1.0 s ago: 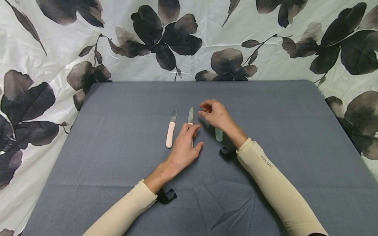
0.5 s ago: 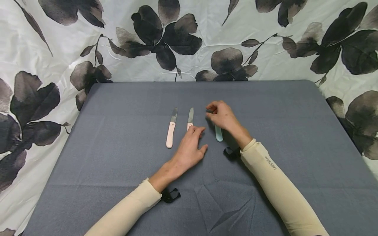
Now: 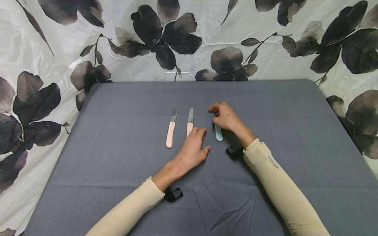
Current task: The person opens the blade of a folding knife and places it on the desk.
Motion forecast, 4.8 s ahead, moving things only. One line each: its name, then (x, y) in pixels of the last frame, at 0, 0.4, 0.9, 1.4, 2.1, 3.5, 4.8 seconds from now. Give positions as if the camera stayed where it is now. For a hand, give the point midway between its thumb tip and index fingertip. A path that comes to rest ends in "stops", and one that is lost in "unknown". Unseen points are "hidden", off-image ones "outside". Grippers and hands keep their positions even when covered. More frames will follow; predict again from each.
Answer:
light blue folding knife: (218, 130) (216, 130) (213, 129) (213, 130) (210, 126) (208, 119) (207, 117)
left hand: (213, 138) (214, 139) (216, 139) (216, 137) (213, 131) (212, 123) (211, 122)

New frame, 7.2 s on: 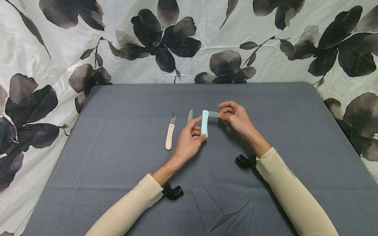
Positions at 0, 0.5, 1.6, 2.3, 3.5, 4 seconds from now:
light blue folding knife: (206, 120) (206, 120) (209, 123) (210, 123) (213, 127) (211, 127)
left hand: (209, 126) (210, 127) (212, 131) (214, 132) (217, 139) (217, 140)
right hand: (223, 111) (226, 107) (224, 103) (223, 102) (219, 108) (218, 109)

